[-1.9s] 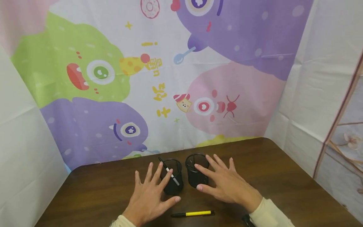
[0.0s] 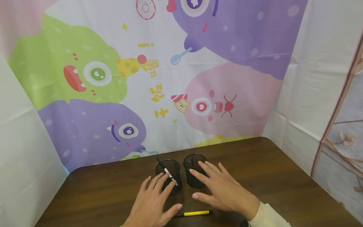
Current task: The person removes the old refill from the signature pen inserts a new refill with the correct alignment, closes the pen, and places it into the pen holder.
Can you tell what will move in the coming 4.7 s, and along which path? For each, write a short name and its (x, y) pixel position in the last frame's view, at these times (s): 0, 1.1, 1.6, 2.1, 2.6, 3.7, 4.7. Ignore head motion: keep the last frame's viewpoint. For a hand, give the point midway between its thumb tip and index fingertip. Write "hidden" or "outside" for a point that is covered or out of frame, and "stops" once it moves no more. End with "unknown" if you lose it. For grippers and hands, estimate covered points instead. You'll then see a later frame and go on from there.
left hand: (177, 188) (176, 192) (176, 194) (178, 195) (179, 197) (175, 191) (177, 193)
right hand: (190, 179) (191, 183) (190, 188) (192, 197) (193, 204) (193, 209) (194, 209)

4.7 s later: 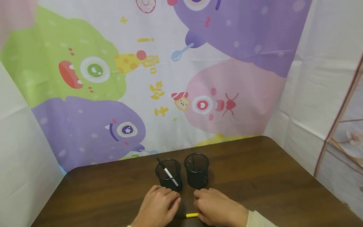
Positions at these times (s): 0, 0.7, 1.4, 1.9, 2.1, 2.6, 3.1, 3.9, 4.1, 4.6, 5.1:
yellow and black pen: (192, 215) (192, 215) (190, 208) (191, 204) (190, 202) (190, 198) (190, 195) stops
right hand: (196, 210) (196, 211) (196, 205) (195, 200) (195, 199) (194, 195) (194, 192) (190, 193) stops

